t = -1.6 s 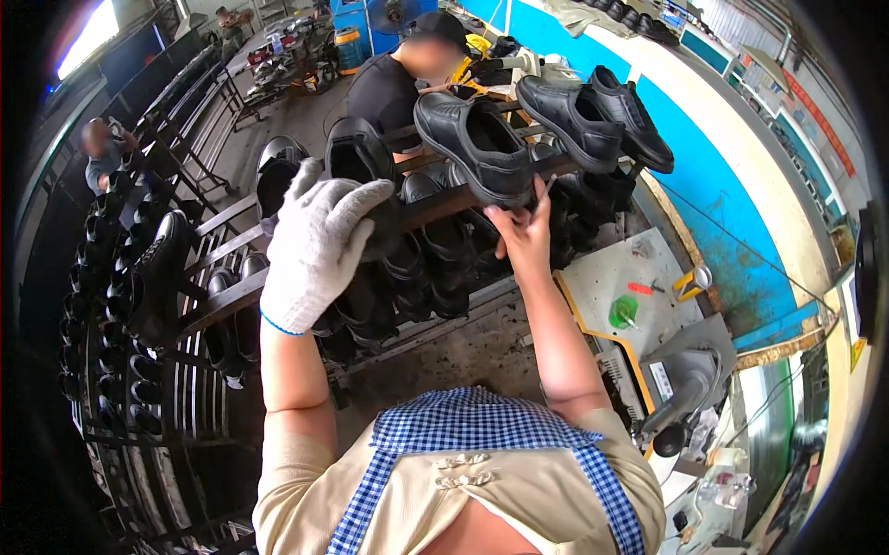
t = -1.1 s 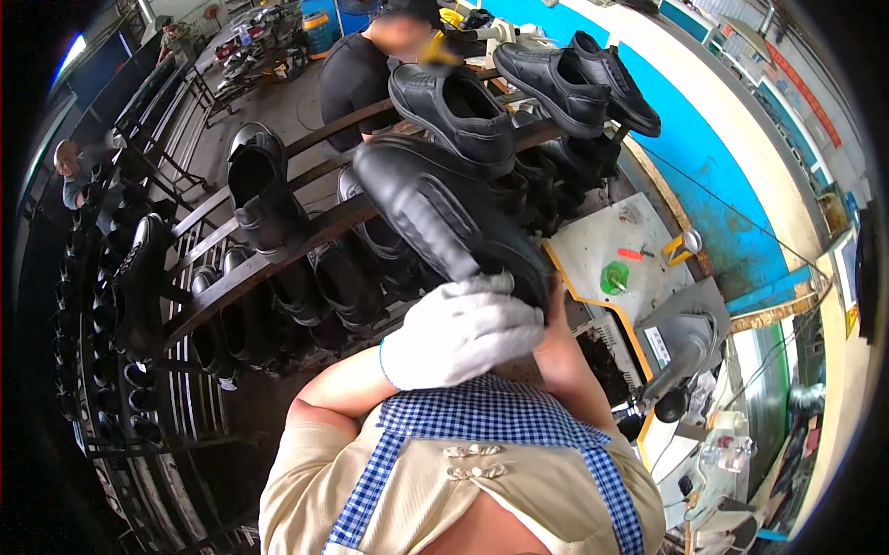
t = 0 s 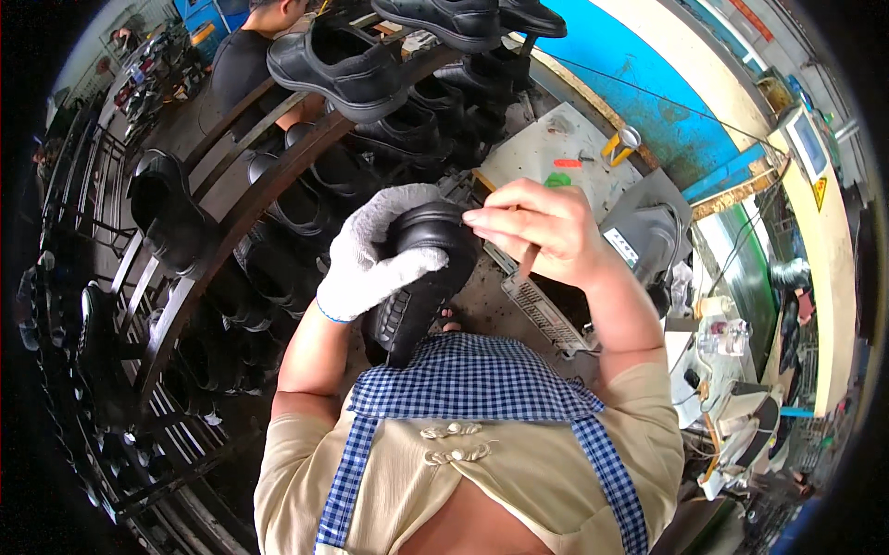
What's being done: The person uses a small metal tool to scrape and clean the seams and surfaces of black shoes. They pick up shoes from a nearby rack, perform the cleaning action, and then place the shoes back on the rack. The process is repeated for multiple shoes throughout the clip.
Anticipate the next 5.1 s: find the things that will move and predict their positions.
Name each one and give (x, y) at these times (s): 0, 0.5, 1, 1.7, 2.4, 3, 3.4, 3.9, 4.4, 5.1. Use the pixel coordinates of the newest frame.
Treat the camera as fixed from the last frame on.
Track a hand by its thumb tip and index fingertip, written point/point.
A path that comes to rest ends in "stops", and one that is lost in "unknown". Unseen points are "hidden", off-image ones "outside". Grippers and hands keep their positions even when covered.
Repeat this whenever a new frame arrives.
black leather shoe: (421, 277) (425, 283) (434, 271) (439, 278) (422, 225) (486, 219) (488, 219) (450, 242) (448, 222) (444, 219)
small pointed metal knife: (526, 262) (523, 247) (520, 233) (502, 256) (511, 268) (590, 216) (588, 214) (518, 234) (471, 272) (480, 250)
left hand: (440, 262)/(428, 196) (467, 275)/(461, 220) (462, 259)/(460, 207) (474, 268)/(475, 217) (387, 182)/(377, 135) (423, 235)/(444, 233) (408, 240)/(429, 239) (456, 240)/(469, 221) (483, 241)/(484, 213) (482, 252)/(485, 218)
right hand: (487, 235)/(474, 220) (495, 254)/(498, 246) (505, 233)/(503, 223) (509, 247)/(515, 233) (503, 290)/(503, 258) (533, 252)/(559, 180) (538, 242)/(560, 183) (484, 254)/(488, 194) (502, 236)/(498, 218) (505, 232)/(509, 222)

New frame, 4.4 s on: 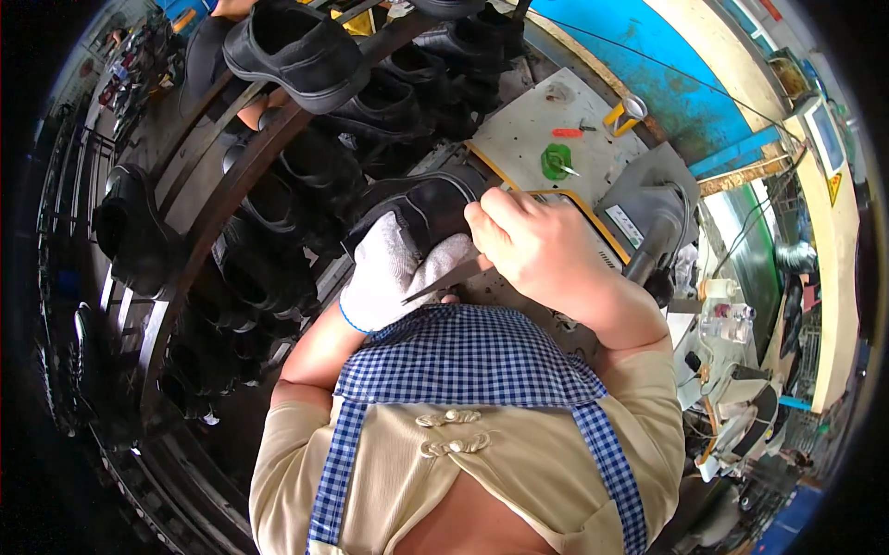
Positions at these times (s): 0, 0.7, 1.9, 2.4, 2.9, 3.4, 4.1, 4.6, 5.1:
black leather shoe: (424, 215) (420, 210) (436, 214) (418, 205) (448, 220) (456, 227) (347, 259) (219, 124) (207, 140)
small pointed metal knife: (447, 279) (456, 254) (492, 238) (474, 213) (485, 172) (505, 206) (593, 280) (460, 223) (357, 186)
left hand: (459, 244)/(461, 209) (460, 254)/(462, 215) (442, 246)/(449, 209) (443, 231)/(444, 207) (468, 245)/(473, 212) (463, 260)/(475, 220) (434, 386)/(432, 355) (307, 330)/(291, 306) (155, 328)/(126, 321)
right hand: (482, 236)/(477, 216) (486, 231)/(490, 221) (505, 248)/(504, 193) (510, 267)/(479, 211) (509, 227)/(499, 179) (509, 245)/(507, 193) (504, 328)/(537, 196) (253, 190)/(297, 98) (315, 224)/(313, 208)

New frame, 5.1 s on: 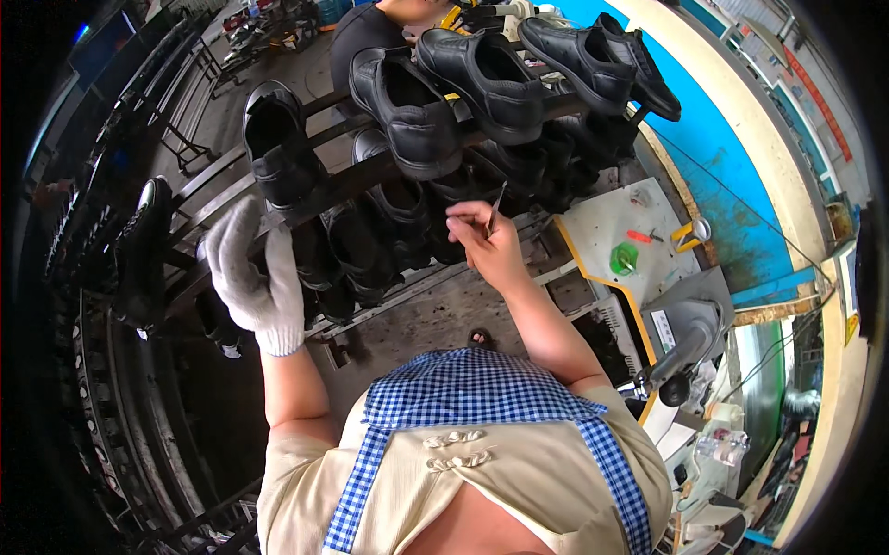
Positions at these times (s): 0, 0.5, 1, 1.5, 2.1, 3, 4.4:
black leather shoe: (282, 146) (279, 147) (311, 208) (307, 204) (317, 196) (422, 258) (539, 239)
small pointed metal knife: (496, 211) (473, 239) (427, 241) (416, 314) (421, 250) (612, 272) (615, 267)
left hand: (276, 229)/(256, 204) (292, 169)/(270, 149) (326, 252)/(310, 235) (349, 242)/(339, 237) (346, 222)/(334, 218) (443, 332)/(445, 284) (573, 266)/(581, 244)
right hand: (451, 224)/(450, 212) (440, 263)/(437, 251) (363, 293)/(367, 194) (404, 250)/(390, 228) (395, 240)/(401, 231) (501, 316)/(523, 223) (610, 322)/(619, 285)

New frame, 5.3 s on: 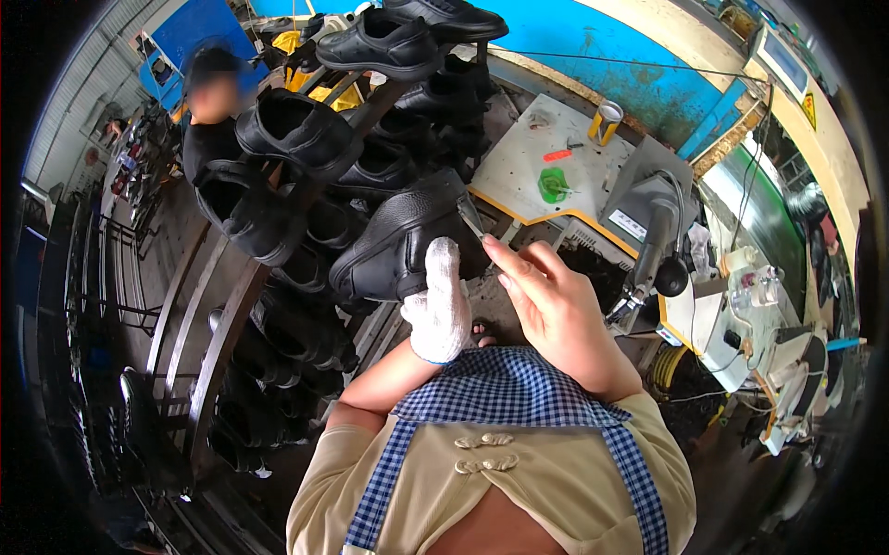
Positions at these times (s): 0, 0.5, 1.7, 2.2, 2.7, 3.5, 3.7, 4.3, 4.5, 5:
black leather shoe: (406, 239) (406, 238) (468, 237) (464, 246) (305, 229) hidden hidden hidden hidden hidden
black leather shoe: (150, 430) (150, 430) (150, 430) (150, 430) (150, 430) (164, 383) (170, 396) (282, 411) (315, 426) (319, 462)
small pointed metal knife: (474, 225) (473, 219) hidden hidden hidden (285, 333) (282, 398) stops
left hand: (437, 248)/(434, 222) (443, 247)/(439, 219) (459, 232)/(477, 217) (525, 310)/(533, 287) (400, 435)/(391, 409) (186, 412)/(178, 416) (214, 412)/(203, 419) (261, 470)/(236, 470) (268, 466)/(249, 466) (286, 467)/(254, 462)
right hand: (507, 280)/(487, 239) (501, 276)/(485, 230) (534, 227)/(531, 204) (539, 308)/(529, 244) (450, 316)/(438, 292) (292, 331)/(289, 356) (281, 385)/(272, 389) (326, 374)/(335, 411) (347, 395)/(356, 421) (298, 419)/(288, 418)

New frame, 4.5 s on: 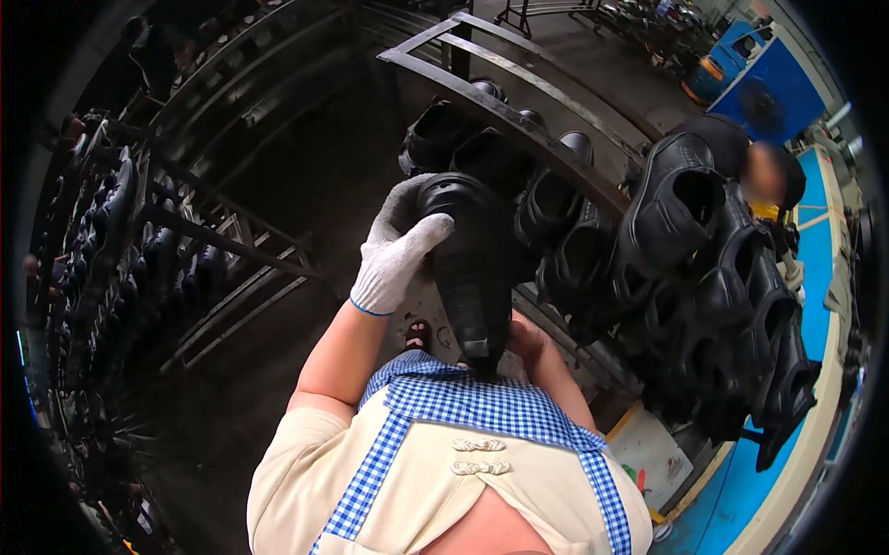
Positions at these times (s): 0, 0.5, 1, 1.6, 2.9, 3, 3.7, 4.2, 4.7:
black leather shoe: (469, 266) (435, 278) (486, 333) (541, 403) (589, 437) stops
small pointed metal knife: (542, 268) (547, 274) (540, 337) (571, 461) (628, 509) (636, 509) (623, 525) hidden hidden
long flat metal scraper: hidden hidden hidden hidden (633, 470) (635, 463) (628, 490) (641, 480) (651, 463)
left hand: (446, 222)/(431, 176) (450, 258)/(448, 196) (535, 334)/(551, 290) (589, 423)/(597, 410) (637, 450)/(638, 436) (638, 455)/(639, 439) (643, 446)/(644, 430) (647, 442)/(654, 422) (643, 457)/(658, 428)
right hand: (510, 320)/(462, 305) (505, 275)/(506, 261) (556, 347)/(568, 333) (604, 469)/(597, 457) (629, 495)/(628, 490) (635, 493)/(634, 486) (620, 509)/(620, 505) (630, 479)/(633, 473) (625, 500)/(651, 478)

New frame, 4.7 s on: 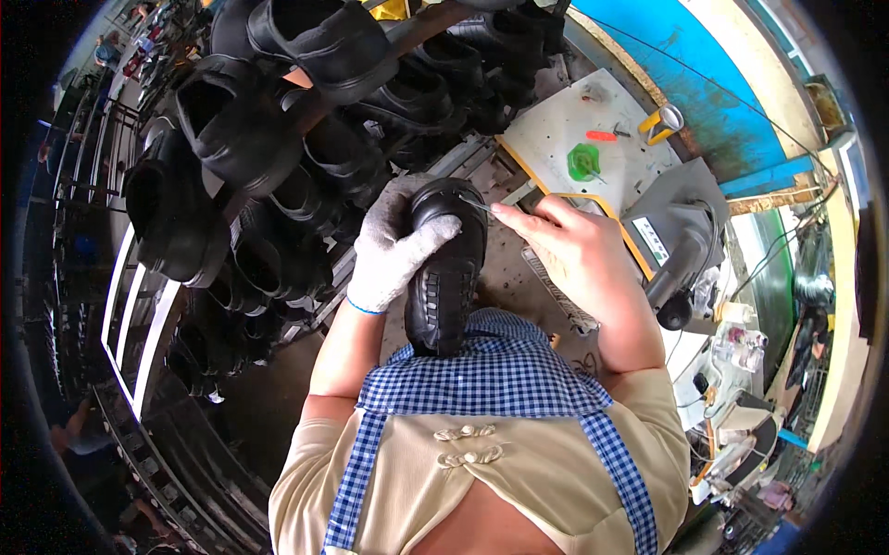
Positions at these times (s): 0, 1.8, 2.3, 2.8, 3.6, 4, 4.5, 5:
black leather shoe: (444, 266) (430, 270) (443, 284) (445, 280) (455, 285) (463, 286) (472, 291) (475, 297)
long flat metal scraper: (478, 205) (454, 192) (472, 217) (473, 209) (494, 219) (511, 224) (521, 232) (522, 241)
left hand: (456, 225)/(437, 187) (436, 225)/(419, 187) (467, 250)/(455, 202) (471, 246)/(457, 202) (471, 252)/(457, 204) (486, 262)/(477, 208) (500, 269)/(489, 218) (509, 279)/(499, 224)
right hand: (535, 240)/(498, 211) (483, 229)/(469, 199) (529, 230)/(497, 216) (523, 232)/(496, 214) (552, 243)/(523, 225) (557, 246)/(533, 230) (577, 252)/(556, 240) (579, 261)/(556, 247)

